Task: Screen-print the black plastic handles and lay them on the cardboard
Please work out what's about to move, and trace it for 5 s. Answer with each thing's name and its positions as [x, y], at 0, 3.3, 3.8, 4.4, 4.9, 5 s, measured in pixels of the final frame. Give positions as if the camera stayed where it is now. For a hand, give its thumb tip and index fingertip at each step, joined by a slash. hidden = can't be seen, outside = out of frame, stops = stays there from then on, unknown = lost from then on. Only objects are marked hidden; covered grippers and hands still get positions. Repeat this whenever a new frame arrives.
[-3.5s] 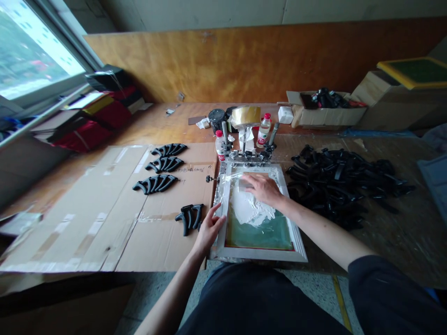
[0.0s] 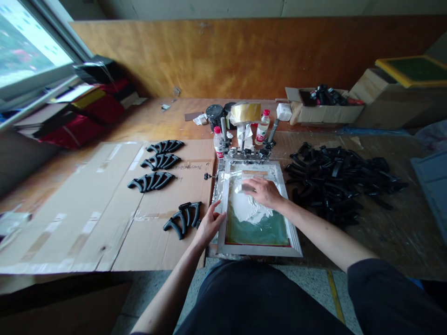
screen-printing frame: [256, 207] [264, 202] [253, 206] [253, 206] [272, 176] [279, 159]
ink-covered squeegee: [249, 187] [246, 164] [245, 192] [252, 216] [246, 142] [246, 142]
left hand: [226, 213]/[221, 202] [215, 192]/[222, 192] [225, 211]/[223, 204] [225, 210]/[223, 204] [202, 171]/[218, 169] [203, 161]/[219, 159]
right hand: [246, 194]/[242, 186] [292, 185]/[286, 185] [248, 196]/[248, 197] [252, 213]/[248, 214] [297, 152]/[295, 152] [283, 173]/[284, 175]

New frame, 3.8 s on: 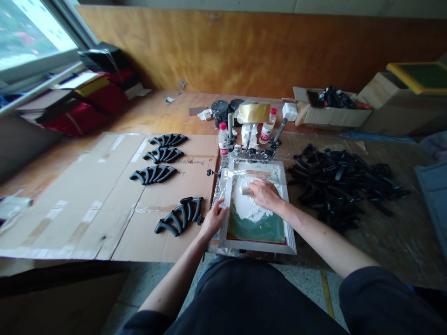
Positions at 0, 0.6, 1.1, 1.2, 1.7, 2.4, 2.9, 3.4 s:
screen-printing frame: [256, 204] [256, 204] [280, 176] [288, 158] [298, 152] stops
ink-covered squeegee: [249, 190] [254, 215] [253, 140] stops
black plastic handle: [172, 221] [172, 221] [172, 221] [172, 221] [172, 221] [157, 227] [144, 226] [135, 218]
black plastic handle: [165, 227] [165, 227] [165, 227] [165, 227] [165, 227] [149, 234] [133, 232] [123, 221]
black plastic handle: hidden hidden [253, 205] [253, 205] [211, 216] [143, 241] [122, 236] [108, 225]
black plastic handle: [180, 215] [180, 215] [180, 215] [180, 215] [180, 215] [164, 221] [152, 220] [144, 214]
black plastic handle: [188, 209] [188, 209] [188, 209] [188, 209] [188, 209] [173, 215] [161, 214] [153, 210]
left hand: [227, 207]/[225, 201] [227, 207]/[225, 201] [209, 166]/[225, 166] [211, 157]/[226, 156] [222, 212]/[233, 217] [165, 230]/[172, 241] [155, 229]/[159, 241] [158, 224]/[155, 222]
right hand: [251, 195]/[251, 195] [255, 212]/[250, 212] [303, 153]/[301, 153] [287, 173]/[288, 175] [228, 212]/[230, 215] [182, 209]/[182, 209] [180, 208]/[180, 210] [175, 215]/[174, 210]

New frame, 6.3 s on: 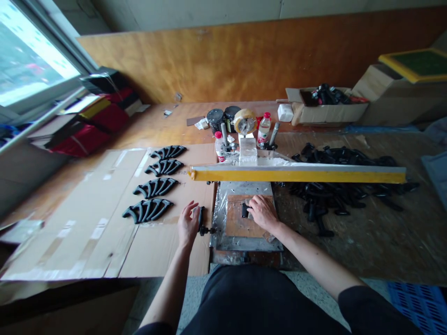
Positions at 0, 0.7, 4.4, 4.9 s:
screen-printing frame: [283, 171] [265, 205] [278, 183] [265, 202]
black plastic handle: [248, 210] hidden [186, 224] [186, 224]
left hand: [198, 208]/[199, 205] [216, 193]/[224, 194] [207, 178]/[221, 173] [211, 190]/[223, 189]
right hand: [248, 210]/[250, 209] [290, 193]/[290, 191] [257, 209]/[251, 205] unknown

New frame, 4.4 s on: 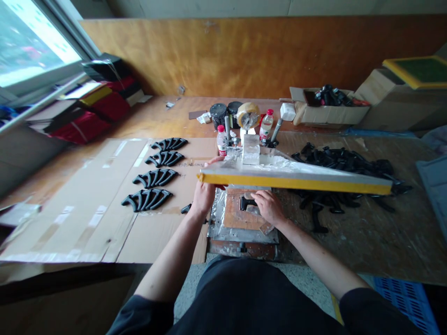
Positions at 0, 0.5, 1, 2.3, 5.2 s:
screen-printing frame: [279, 174] [265, 192] [263, 203] [257, 204] [261, 205]
ink-covered squeegee: [251, 150] [251, 150] [251, 150] [253, 192] [250, 171]
black plastic handle: [249, 203] hidden hidden hidden [182, 218]
left hand: [211, 166]/[224, 163] [213, 178]/[225, 179] [217, 188]/[225, 189] [228, 206]/[224, 198] [223, 198]/[226, 194]

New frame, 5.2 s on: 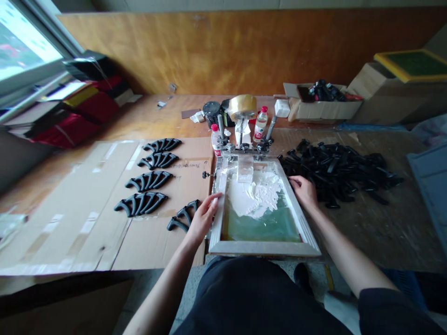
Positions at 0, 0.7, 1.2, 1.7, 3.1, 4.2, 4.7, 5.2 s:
screen-printing frame: [257, 205] [253, 203] [253, 203] hidden [276, 161] [259, 203] [253, 202] [253, 202]
ink-covered squeegee: [245, 170] [248, 213] [248, 196] [247, 143] [247, 143] [247, 143] [245, 191] [246, 211]
left hand: [218, 200]/[221, 195] [224, 209]/[222, 201] [224, 207]/[220, 199] unknown
right hand: [287, 177]/[284, 173] [254, 209]/[251, 213] [246, 203]/[242, 198] [273, 180]/[274, 184] [251, 205]/[245, 202] unknown

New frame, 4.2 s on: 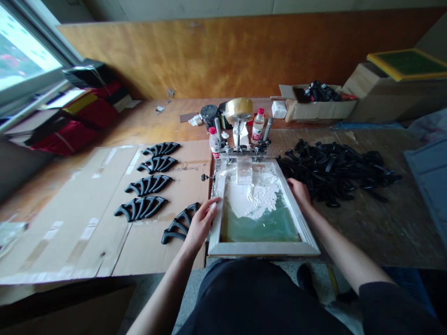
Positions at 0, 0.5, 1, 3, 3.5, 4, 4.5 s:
ink-covered squeegee: [244, 171] [243, 193] [245, 213] [244, 144] stops
black plastic handle: [171, 235] [171, 235] [171, 235] [171, 235] [171, 235] [164, 231] [163, 228]
black plastic handle: hidden hidden hidden [210, 219] [161, 252] [159, 242] [154, 235]
left hand: [216, 204]/[220, 199] [224, 214]/[220, 205] [223, 213]/[220, 206] [208, 212]/[209, 219] [172, 244]/[178, 249] [169, 238]/[174, 244] [164, 235]/[166, 241]

